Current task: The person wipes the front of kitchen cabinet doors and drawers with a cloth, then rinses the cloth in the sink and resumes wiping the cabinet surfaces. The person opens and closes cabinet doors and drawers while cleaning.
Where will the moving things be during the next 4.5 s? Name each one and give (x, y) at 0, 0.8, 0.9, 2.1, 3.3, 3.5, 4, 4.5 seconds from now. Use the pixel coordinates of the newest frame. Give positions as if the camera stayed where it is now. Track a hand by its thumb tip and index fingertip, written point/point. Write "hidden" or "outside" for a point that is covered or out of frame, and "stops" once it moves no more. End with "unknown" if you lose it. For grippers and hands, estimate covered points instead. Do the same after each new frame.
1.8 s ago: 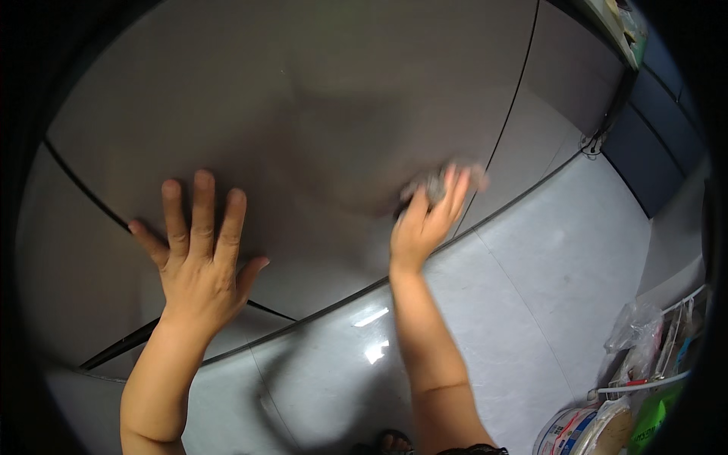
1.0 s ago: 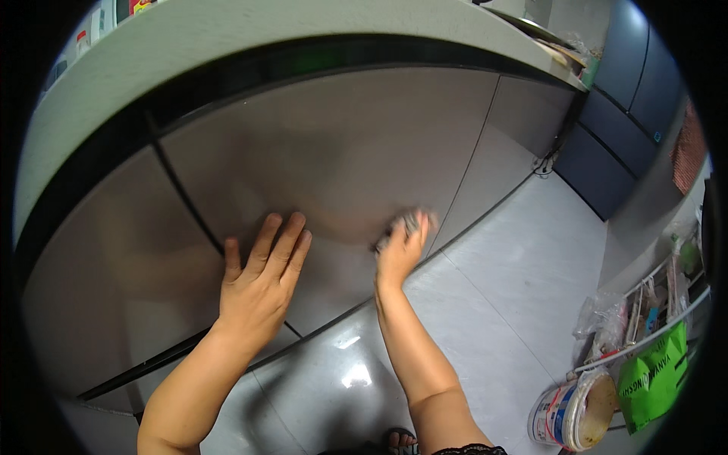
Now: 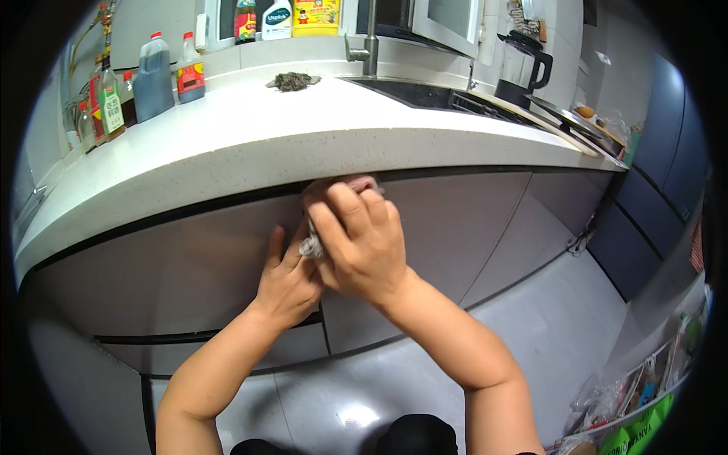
gray and pink cloth: (330, 199) (437, 197) (407, 202) (475, 206) (606, 305) (659, 261) (499, 233) (550, 226)
gray-brown cabinet door with black top edge: (415, 250) (415, 250) (415, 250) (415, 250) (467, 286) (473, 296) (463, 318) (490, 283)
left hand: (323, 270)/(329, 239) (339, 257)/(338, 219) (342, 255)/(340, 215) (348, 248)/(342, 195) (445, 187)/(447, 195) (446, 193)/(458, 211) (459, 208)/(462, 221) (435, 217)/(442, 233)
right hand: (322, 235)/(316, 193) (433, 210)/(437, 178) (412, 217)/(413, 182) (463, 221)/(480, 198) (615, 316)/(625, 278) (665, 286)/(669, 230) (530, 254)/(497, 220) (555, 282)/(542, 228)

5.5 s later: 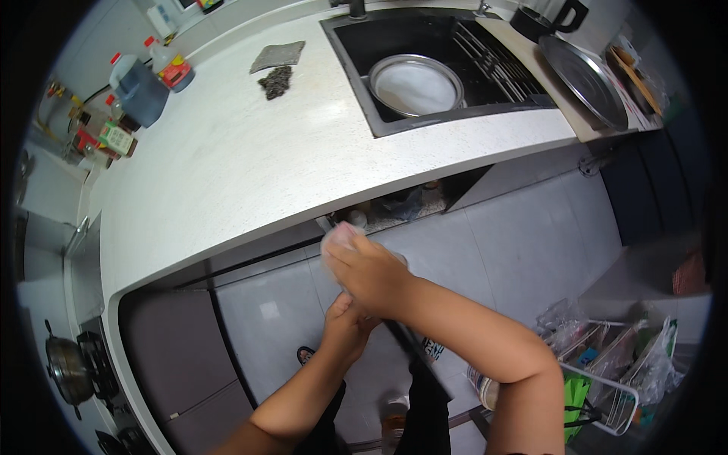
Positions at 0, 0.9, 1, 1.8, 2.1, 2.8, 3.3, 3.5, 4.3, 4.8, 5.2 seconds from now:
gray and pink cloth: (339, 240) (329, 281) (335, 318) (415, 265) (390, 277) (368, 216) (328, 203) (306, 204) (336, 200) (332, 207) (326, 201)
gray-brown cabinet door with black top edge: (389, 323) (342, 346) (342, 340) (384, 278) (440, 266) (411, 217) (411, 217) (411, 217) (411, 217) (411, 217) (407, 210)
left hand: (361, 290)/(370, 287) (341, 362)/(341, 351) (347, 378)/(344, 363) (453, 340)/(442, 330) (483, 278)/(483, 276) (343, 241)/(361, 222) (302, 219)/(321, 202) (281, 218)/(298, 205) (316, 223)/(317, 205) stops
right hand: (352, 287)/(331, 261) (331, 317)/(317, 289) (335, 352)/(320, 326) (412, 318)/(399, 288) (405, 281)/(404, 246) (354, 244)/(349, 229) (312, 224)/(314, 218) (289, 223)/(296, 220) (320, 219)/(320, 215) (328, 210)/(342, 199) (330, 214)/(325, 208)

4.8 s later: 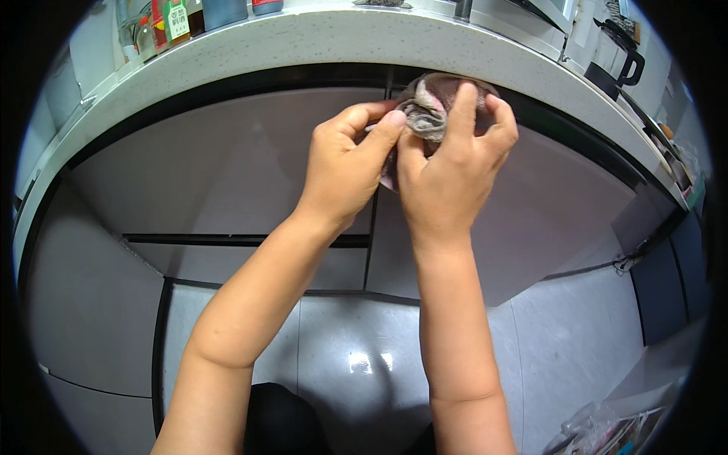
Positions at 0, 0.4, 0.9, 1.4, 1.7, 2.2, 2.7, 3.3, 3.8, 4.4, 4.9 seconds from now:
gray and pink cloth: (432, 108) (418, 109) (486, 107) (590, 154) (484, 151) (431, 150) (418, 261) (380, 276) (462, 144) (491, 216) (487, 272)
gray-brown cabinet door with black top edge: (506, 210) (506, 208) (503, 210) (469, 191) stops
left hand: (398, 114)/(404, 111) (387, 146)/(393, 134) (438, 161)/(467, 115) (419, 159)/(461, 111) (404, 168)/(438, 126) (364, 207)/(383, 173) (367, 203)/(391, 171) (359, 196)/(388, 170) (416, 170)/(447, 129) (417, 182)/(444, 142) (442, 195)/(476, 158)
right hand: (416, 124)/(464, 82) (409, 148)/(416, 112) (463, 143)/(477, 110) (589, 157)/(595, 139) (464, 181)/(482, 145) (437, 174)/(448, 147) (422, 272)/(423, 261) (380, 289)/(378, 282) (439, 174)/(457, 152) (465, 210)/(493, 206) (484, 265)/(491, 269)

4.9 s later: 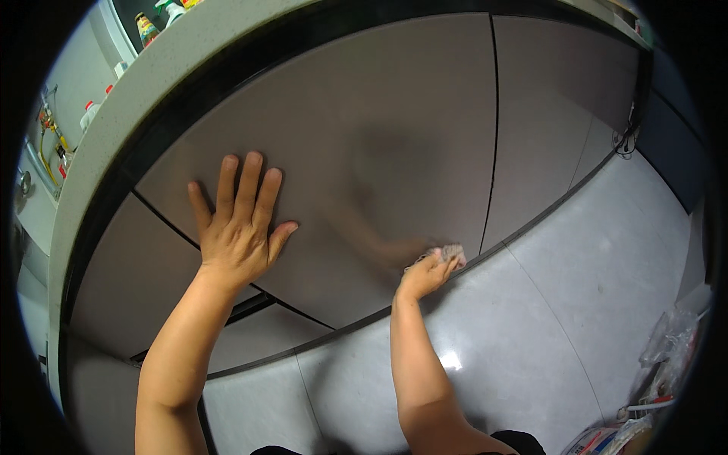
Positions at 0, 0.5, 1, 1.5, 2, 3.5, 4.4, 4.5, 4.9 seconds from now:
gray and pink cloth: (447, 255) (458, 166) (422, 72) (473, 232) (396, 181) (339, 246) (384, 317) (367, 322) (400, 297)
left hand: (290, 222)/(274, 168) (276, 228)/(260, 177) (274, 230)/(258, 179) (284, 229)/(268, 176) (287, 228)/(270, 174) (259, 266)/(241, 232) (311, 323)/(312, 306) (311, 335)/(316, 319) (308, 336)/(315, 316)
right hand: (438, 251)/(453, 248) (440, 176)/(459, 162) (380, 104)/(400, 73) (474, 231)/(483, 226) (371, 206)/(389, 184) (340, 273)/(324, 260) (384, 318)/(388, 309) (367, 320)/(368, 312) (403, 291)/(403, 282)

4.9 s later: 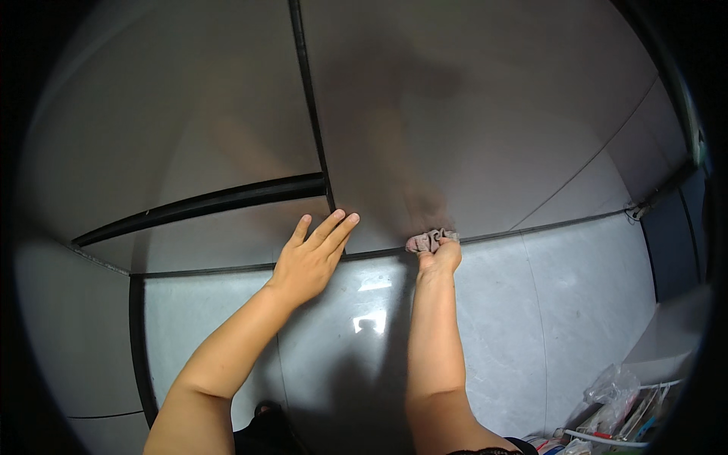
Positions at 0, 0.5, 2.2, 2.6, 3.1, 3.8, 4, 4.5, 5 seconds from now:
gray and pink cloth: (430, 240) (401, 244) (462, 240) (515, 225) (514, 210) (474, 212) (424, 247) (402, 258) (382, 259)
left hand: (325, 252)/(345, 228) (322, 251)/(342, 229) (313, 259)/(344, 228) (318, 258)/(347, 230) (320, 258)/(346, 230) (335, 296)/(357, 267) (329, 298)/(346, 270) (295, 291)/(305, 267) (315, 284)/(328, 260)
right hand: (436, 235)/(440, 226) (412, 235)/(408, 225) (471, 236)/(473, 232) (498, 230)/(515, 223) (500, 210)/(513, 212) (450, 214)/(470, 204) (419, 243)/(425, 235) (390, 247)/(405, 244) (371, 256)/(391, 255)

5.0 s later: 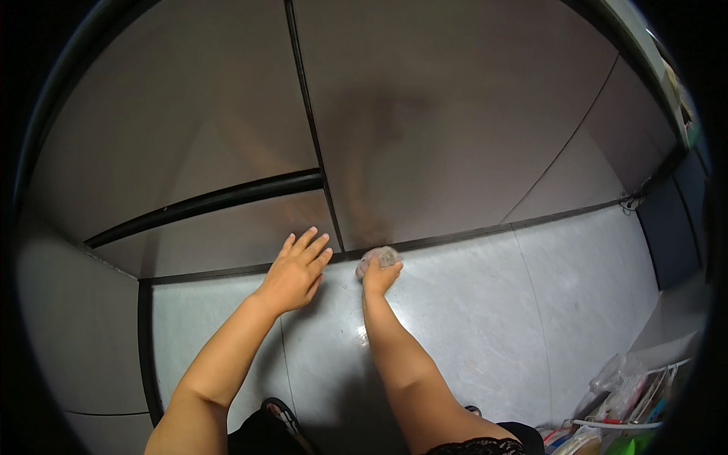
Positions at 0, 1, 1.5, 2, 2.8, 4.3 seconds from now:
gray and pink cloth: (379, 258) (512, 161) (464, 197) (487, 203) (574, 149) (562, 198)
left hand: (316, 276)/(327, 253) (380, 182)/(419, 147) (372, 177)/(413, 132) (373, 175)/(413, 130) (479, 153)/(497, 113) (554, 123)/(586, 98)
right hand: (368, 255)/(387, 255) (490, 170)/(513, 166) (447, 202)/(466, 200) (472, 211)/(491, 204) (557, 153)/(577, 146) (556, 193)/(568, 188)

